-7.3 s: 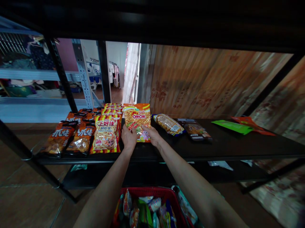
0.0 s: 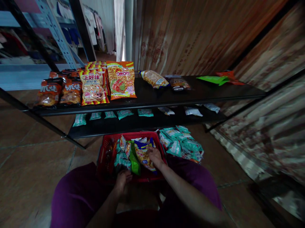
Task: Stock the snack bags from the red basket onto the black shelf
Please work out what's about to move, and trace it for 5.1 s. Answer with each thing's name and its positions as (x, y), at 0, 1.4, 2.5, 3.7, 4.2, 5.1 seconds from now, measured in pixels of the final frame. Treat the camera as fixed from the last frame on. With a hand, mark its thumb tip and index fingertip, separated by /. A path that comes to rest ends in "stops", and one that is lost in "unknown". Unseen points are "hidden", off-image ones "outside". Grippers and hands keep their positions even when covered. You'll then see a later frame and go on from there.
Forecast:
blue-edged yellow Mimi snack bag: (145, 155) (135, 145) (138, 144) (138, 147) (141, 152) (136, 143)
left hand: (130, 172)/(129, 171) (132, 144)/(129, 138) (130, 131)/(132, 131) (136, 146)/(135, 140) (139, 155)/(138, 143) (132, 145)/(132, 142)
right hand: (147, 152)/(145, 148) (144, 142)/(141, 138) (146, 151)/(141, 142) (151, 139)/(147, 137) (152, 136)/(153, 136) (145, 140)/(142, 137)

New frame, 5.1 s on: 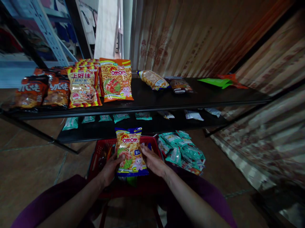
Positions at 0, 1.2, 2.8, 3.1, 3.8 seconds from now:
left hand: (126, 154)/(127, 149) (133, 161)/(130, 147) (130, 143)/(132, 140) (121, 145)/(128, 145) (119, 138)/(122, 138)
right hand: (142, 149)/(138, 145) (142, 165)/(139, 151) (145, 150)/(140, 141) (136, 155)/(132, 146) (136, 153)/(133, 144)

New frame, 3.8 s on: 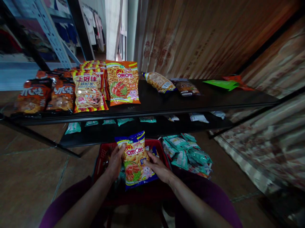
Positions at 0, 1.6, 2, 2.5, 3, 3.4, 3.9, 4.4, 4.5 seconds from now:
blue-edged yellow Mimi snack bag: (135, 160) (144, 156) (146, 155) (145, 155) (144, 149) (142, 146) (138, 152) (133, 150) (132, 150)
left hand: (127, 145)/(128, 144) (130, 156)/(134, 152) (133, 163)/(134, 155) (131, 161)/(132, 155) (130, 159)/(129, 152) (133, 162)/(131, 152) (133, 155)/(134, 149) (128, 151)/(132, 149) (127, 150)/(133, 149)
right hand: (144, 161)/(140, 151) (156, 141)/(155, 140) (159, 140)/(158, 139) (160, 140)/(159, 140) (163, 138)/(158, 140) (149, 163)/(147, 153) (150, 167)/(146, 154) (148, 160)/(144, 151) (148, 161)/(143, 152)

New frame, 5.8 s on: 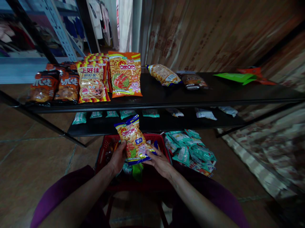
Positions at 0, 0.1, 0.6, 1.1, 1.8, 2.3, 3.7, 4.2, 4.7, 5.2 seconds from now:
blue-edged yellow Mimi snack bag: (134, 140) (135, 140) (138, 141) (128, 144) (135, 143) (133, 147) (137, 151) (136, 152) (142, 148) (141, 148)
left hand: (127, 141)/(131, 140) (128, 143)/(129, 141) (132, 143)/(129, 136) (120, 137)/(128, 135) (121, 133)/(127, 131) (120, 134)/(120, 132) (125, 135)/(124, 139) (124, 134)/(122, 139) (126, 134)/(126, 135) (124, 133)/(124, 138)
right hand: (147, 151)/(146, 142) (148, 150)/(148, 143) (146, 156)/(146, 144) (141, 168)/(143, 148) (148, 153)/(145, 152) (147, 157)/(146, 155) (152, 152)/(149, 150) (151, 152)/(148, 150) (156, 148)/(152, 147) (155, 148)/(151, 148)

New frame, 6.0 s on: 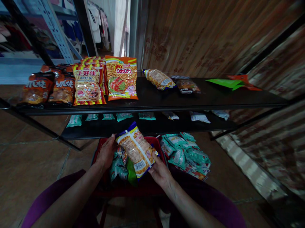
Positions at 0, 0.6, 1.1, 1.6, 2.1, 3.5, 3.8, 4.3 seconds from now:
blue-edged yellow Mimi snack bag: (136, 150) (130, 150) (130, 146) (128, 146) (128, 146) (125, 154) (136, 154) (136, 158)
right hand: (151, 152)/(148, 152) (149, 155)/(148, 154) (150, 156)/(148, 156) (148, 157)/(147, 153) (146, 157)/(145, 154) (144, 166)/(143, 153) (147, 159)/(143, 156) (144, 159)/(143, 151)

